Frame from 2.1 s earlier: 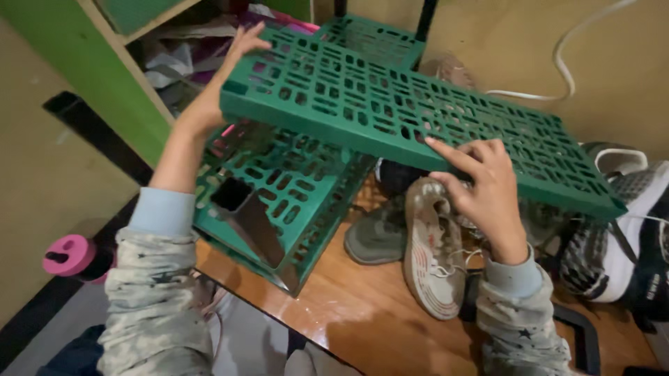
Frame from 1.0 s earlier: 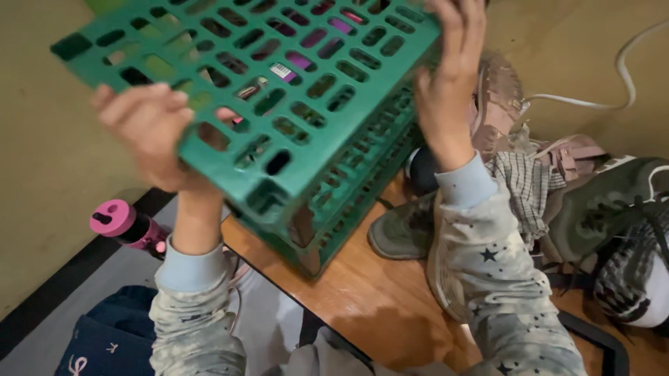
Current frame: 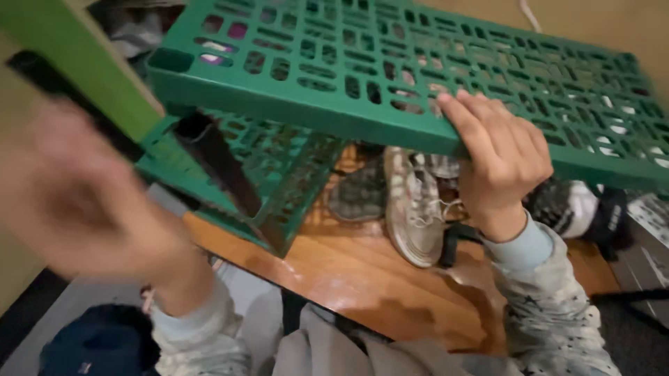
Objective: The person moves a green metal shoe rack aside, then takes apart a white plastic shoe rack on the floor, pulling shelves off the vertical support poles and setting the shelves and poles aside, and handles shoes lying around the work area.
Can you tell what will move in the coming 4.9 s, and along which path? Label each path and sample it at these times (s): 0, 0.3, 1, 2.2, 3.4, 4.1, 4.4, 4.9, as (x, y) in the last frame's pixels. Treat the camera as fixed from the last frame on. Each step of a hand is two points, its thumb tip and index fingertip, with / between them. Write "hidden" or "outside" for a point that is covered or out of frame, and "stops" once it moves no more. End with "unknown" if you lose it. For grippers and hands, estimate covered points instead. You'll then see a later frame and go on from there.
green perforated shelf panel: (408, 84) (504, 103) (516, 136) (538, 192) (587, 195) (571, 184) stops
black U-shaped rack handle: (473, 234) (473, 234) (501, 263) (414, 64) (424, 86) (443, 195) (464, 211) (416, 308)
left hand: (152, 150)/(121, 123) (464, 268)/(484, 252) (471, 262)/(474, 245) (369, 126)/(370, 101) (392, 129)/(397, 107) (424, 166)/(415, 137) (429, 211)/(423, 180) (446, 293)/(414, 266)
right hand: (458, 112)/(451, 97) (514, 142)/(500, 121) (499, 212)/(488, 164) (480, 256)/(481, 202) (434, 206)/(465, 142) (443, 206)/(459, 148) stops

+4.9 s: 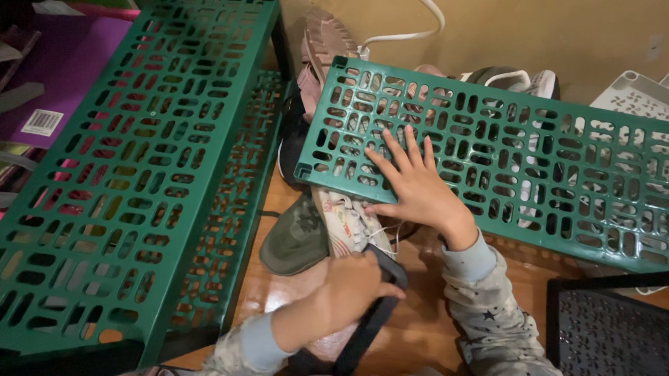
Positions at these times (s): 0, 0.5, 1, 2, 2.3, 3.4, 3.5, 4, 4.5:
black U-shaped rack handle: (371, 322) (389, 278) (350, 310) (365, 142) (299, 79) (316, 93) (312, 95) (316, 97) (309, 99)
left hand: (397, 296)/(362, 276) (418, 315)/(392, 310) (394, 291)/(372, 282) (315, 192)/(311, 152) (281, 143)/(258, 114) (308, 148)/(291, 125) (304, 147)/(286, 125) (313, 159)/(292, 131) (286, 155)/(297, 148)
right hand: (369, 214)/(368, 150) (367, 213)/(367, 151) (370, 210)/(365, 151) (431, 142)/(444, 124) (372, 185)/(392, 133) (372, 186)/(392, 136) (372, 186)/(391, 136) (372, 186)/(392, 136) (348, 214)/(347, 164)

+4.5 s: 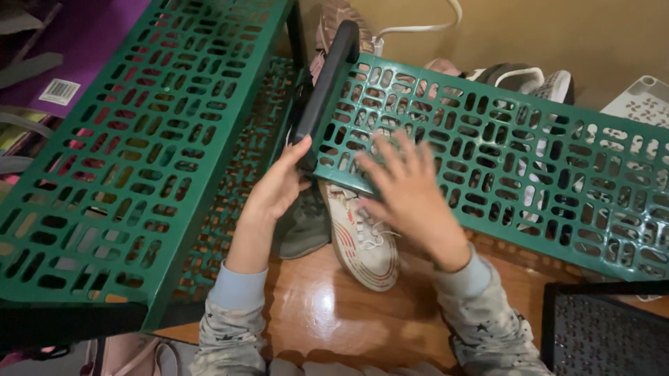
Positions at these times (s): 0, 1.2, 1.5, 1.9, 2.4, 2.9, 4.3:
black U-shaped rack handle: (326, 89) (338, 88) (340, 84) (343, 83) (344, 83) (344, 84) (348, 89)
left hand: (301, 143)/(312, 138) (319, 162)/(328, 153) (325, 174)/(294, 125) (328, 193)/(323, 135) (313, 172)/(329, 142) (319, 170)/(331, 141) (322, 173)/(338, 144)
right hand: (361, 205)/(362, 155) (330, 189)/(333, 160) (336, 189)/(337, 158) (337, 190)/(340, 153) (340, 193)/(339, 158) (341, 195)/(339, 159) (345, 205)/(367, 143)

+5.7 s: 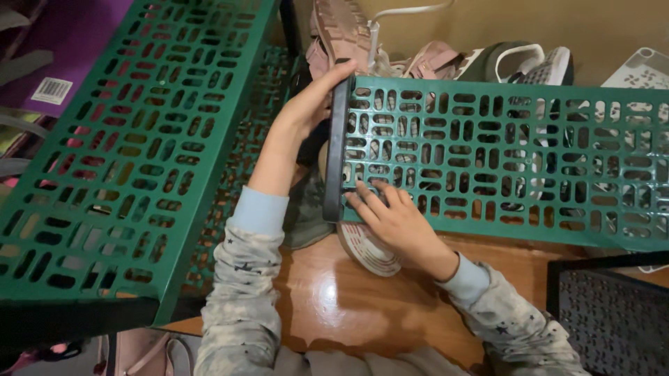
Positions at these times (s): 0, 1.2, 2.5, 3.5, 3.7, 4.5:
green perforated shelf panel: (502, 159) (498, 158) (476, 153) (435, 164) (434, 158) (393, 128)
black U-shaped rack handle: (337, 148) (328, 150) (298, 246) (282, 302) (280, 303) (277, 289)
left hand: (346, 66)/(359, 72) (338, 71)/(350, 77) (353, 151)/(353, 113) (383, 117)/(363, 93) (374, 119)/(355, 109) (332, 89)/(317, 88)
right hand: (365, 225)/(349, 193) (357, 239)/(344, 203) (431, 156)/(450, 111) (565, 138)/(605, 113) (549, 137)/(601, 113) (476, 192)/(466, 179)

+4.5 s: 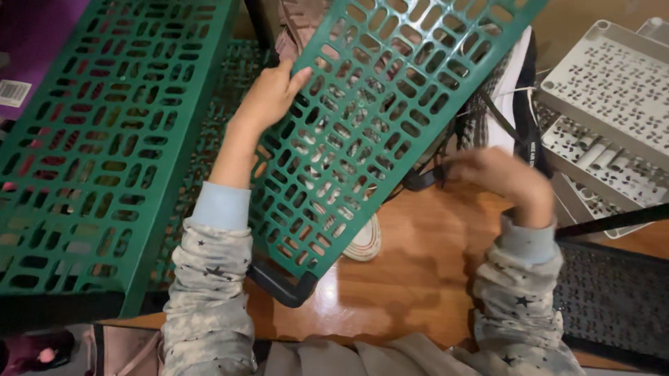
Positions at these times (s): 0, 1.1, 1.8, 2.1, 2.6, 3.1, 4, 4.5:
green perforated shelf panel: (371, 110) (386, 102) (388, 125) (380, 125) stops
black U-shaped rack handle: (263, 279) (262, 272) (249, 273) (246, 279) (246, 279) (246, 279) (246, 279) (260, 271)
black U-shaped rack handle: (423, 179) (466, 153) (573, 194) (498, 114) (506, 105) (560, 90) (583, 103) (535, 109)
white shoelace: hidden (509, 105) (473, 182) (461, 185) (431, 192) (436, 188) (420, 230) (395, 250)
left hand: (308, 72)/(293, 73) (332, 66)/(315, 49) (334, 85)/(315, 76) (367, 92)/(360, 58) (420, 160)/(427, 143) (405, 226)/(412, 218) (423, 230)/(420, 226) (454, 164)/(457, 85)
right hand: (457, 171)/(448, 160) (453, 167)/(477, 122) outside/(649, 169) (523, 123)/(612, 104) (460, 159)/(467, 138) (504, 139)/(522, 109) (538, 152)/(547, 115) (482, 154)/(507, 118)

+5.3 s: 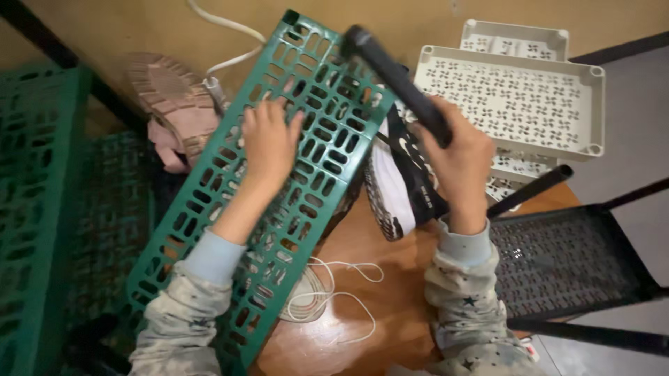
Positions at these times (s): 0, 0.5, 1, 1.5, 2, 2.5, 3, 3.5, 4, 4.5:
green perforated shelf panel: (272, 193) (282, 193) (277, 193) (275, 192) (276, 194) (292, 183) (293, 193) (298, 191) (291, 187) (283, 203)
black U-shaped rack handle: (104, 353) (84, 367) (77, 365) (79, 364) (62, 351) hidden hidden hidden hidden hidden
black U-shaped rack handle: (402, 86) (414, 58) (392, 47) (388, 55) (389, 68) (386, 72) (393, 81) (399, 78) (396, 72) (351, 64)
left hand: (308, 115)/(282, 98) (336, 154)/(320, 126) (336, 154)/(319, 125) (336, 154)/(319, 124) (345, 123)/(323, 103) (336, 24)/(331, 30) (350, 22)/(347, 40) (353, 21)/(353, 45) (351, 20)/(332, 48) (311, 50)/(311, 72)
right hand: (416, 126)/(430, 100) (428, 93)/(448, 66) (409, 83)/(425, 57) (402, 91)/(417, 62) (424, 97)/(425, 80) (446, 119)/(413, 114) (450, 121)/(421, 108) (458, 120)/(427, 103) (453, 110)/(422, 105) (309, 14)/(324, 31)

